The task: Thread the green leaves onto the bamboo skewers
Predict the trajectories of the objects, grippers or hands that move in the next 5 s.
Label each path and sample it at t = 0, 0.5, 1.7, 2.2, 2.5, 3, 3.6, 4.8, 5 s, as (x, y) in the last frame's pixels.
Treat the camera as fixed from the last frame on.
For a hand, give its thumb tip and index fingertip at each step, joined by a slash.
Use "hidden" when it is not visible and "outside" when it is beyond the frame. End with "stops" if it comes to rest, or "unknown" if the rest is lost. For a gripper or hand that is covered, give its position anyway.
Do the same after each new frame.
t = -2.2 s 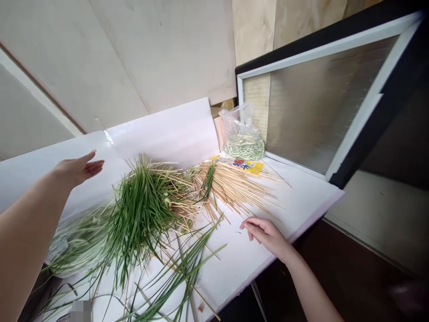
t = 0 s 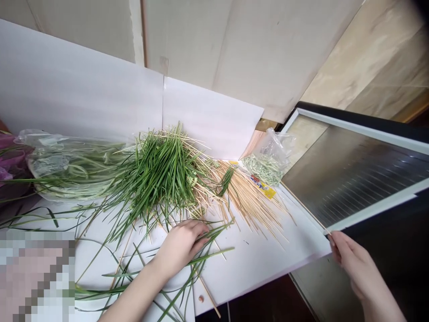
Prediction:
bamboo skewer: (305, 208) (196, 227) (226, 238) (223, 242) stops
green chive stalk: (188, 255) (188, 255) (178, 263) (178, 266) stops
left hand: (206, 238)/(210, 234) (206, 222)/(209, 214) (201, 216)/(202, 217) (203, 217)/(201, 224) (202, 217)/(199, 225) (203, 218)/(199, 226) (205, 219)/(200, 228) (207, 221)/(200, 231) (206, 220)/(204, 220)
right hand: (328, 230)/(330, 245) (246, 253)/(243, 264) (249, 261)/(239, 263) (243, 262)/(231, 261) (244, 262)/(232, 262) (244, 261)/(231, 261) (244, 260)/(232, 262) (242, 261)/(233, 267) (241, 260)/(233, 267)

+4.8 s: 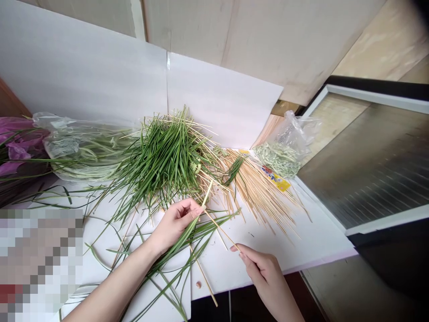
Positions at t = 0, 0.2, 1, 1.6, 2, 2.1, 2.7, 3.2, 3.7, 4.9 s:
bamboo skewer: (224, 233) (223, 232) (219, 233) (219, 229) (219, 230) (218, 230) (215, 227) (214, 225) (226, 221) (251, 224)
green chive stalk: (174, 251) (173, 252) (172, 248) (174, 246) (173, 247) (173, 248) (179, 254) (188, 265) (197, 254) (223, 260)
left hand: (205, 209)/(199, 219) (205, 208)/(203, 208) (204, 209)/(199, 213) (204, 207)/(202, 209) (204, 207)/(202, 207) (203, 207)/(201, 207) (211, 215)/(207, 220) (227, 240)/(222, 243) (221, 232)/(223, 225) (224, 202)/(222, 201)
right hand: (242, 253)/(233, 258) (241, 251)/(232, 257) (240, 254)/(228, 251) (235, 250)/(226, 252) (234, 251)/(224, 254) (233, 252)/(223, 255) (232, 251)/(222, 254) (228, 251)/(218, 252) (241, 246)/(231, 251) (272, 254)/(262, 251)

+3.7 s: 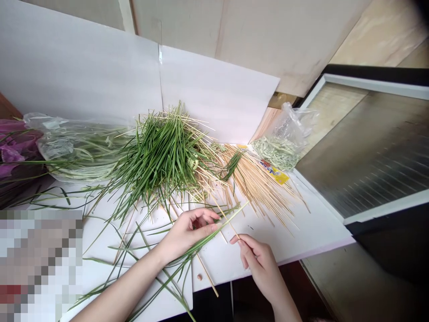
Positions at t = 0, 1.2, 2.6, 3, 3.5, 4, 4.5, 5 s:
bamboo skewer: (225, 216) (249, 218) (240, 220) stops
green chive stalk: (195, 248) (223, 253) (217, 258) stops
left hand: (218, 226)/(220, 219) (220, 197)/(219, 196) (221, 194)/(217, 202) (223, 197)/(218, 202) (223, 197)/(217, 202) (222, 197)/(217, 203) (223, 198)/(217, 206) (223, 200)/(216, 206)
right hand: (239, 239)/(230, 244) (270, 245)/(261, 243) (259, 241)/(250, 241) (260, 241)/(250, 242) (261, 240)/(251, 238) (261, 240)/(250, 239) (261, 242)/(250, 242) (265, 240)/(253, 240)

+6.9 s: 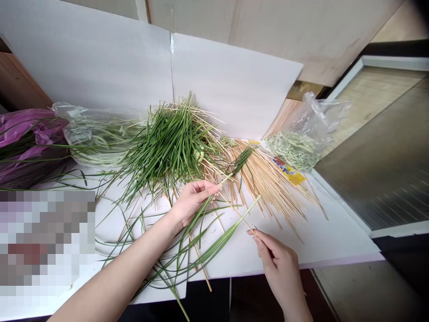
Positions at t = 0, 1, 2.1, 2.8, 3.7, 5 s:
green chive stalk: (190, 228) (198, 238) (207, 234) stops
green chive stalk: hidden hidden (183, 237) (186, 229) (192, 224) (191, 224)
left hand: (222, 187)/(219, 193) (238, 208)/(230, 211) (223, 211)/(222, 216) (216, 197)/(219, 195) (223, 187)/(220, 193) (223, 187)/(221, 197)
right hand: (259, 239)/(248, 233) (250, 238)/(241, 230) (261, 239)/(253, 245) stops

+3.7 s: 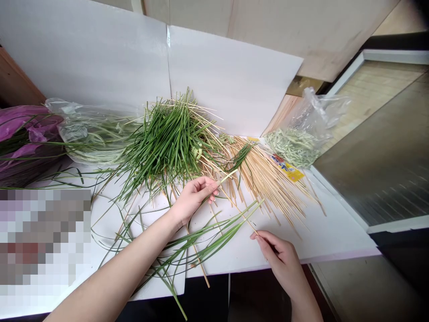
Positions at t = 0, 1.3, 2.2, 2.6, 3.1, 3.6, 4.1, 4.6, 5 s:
green chive stalk: (190, 221) (189, 221) (192, 221) (192, 223) (192, 229) (195, 223) (195, 223) (195, 226) (200, 232)
left hand: (220, 184)/(217, 190) (221, 184)/(219, 194) (221, 187)/(223, 193) (221, 190)/(222, 194) (224, 198)/(225, 201) (224, 193)/(227, 194) (226, 196)/(229, 193) (230, 198)/(223, 200) (236, 216)/(235, 213)
right hand: (258, 237)/(251, 242) (259, 237)/(251, 241) (259, 237)/(252, 241) (262, 238)/(252, 237) (264, 239)/(254, 235) (262, 236)/(253, 233) (261, 237)/(252, 235) (259, 234)/(250, 232) (255, 234)/(246, 234)

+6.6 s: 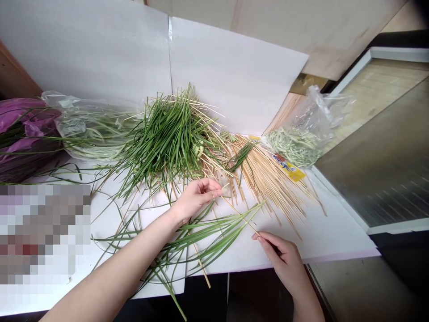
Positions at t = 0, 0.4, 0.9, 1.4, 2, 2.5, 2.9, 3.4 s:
right hand: (261, 238)/(253, 241) (261, 237)/(253, 240) (261, 237)/(253, 241) (261, 236)/(252, 239) (260, 236)/(251, 238) (260, 237)/(250, 232) (261, 240)/(250, 241) (261, 240)/(250, 243)

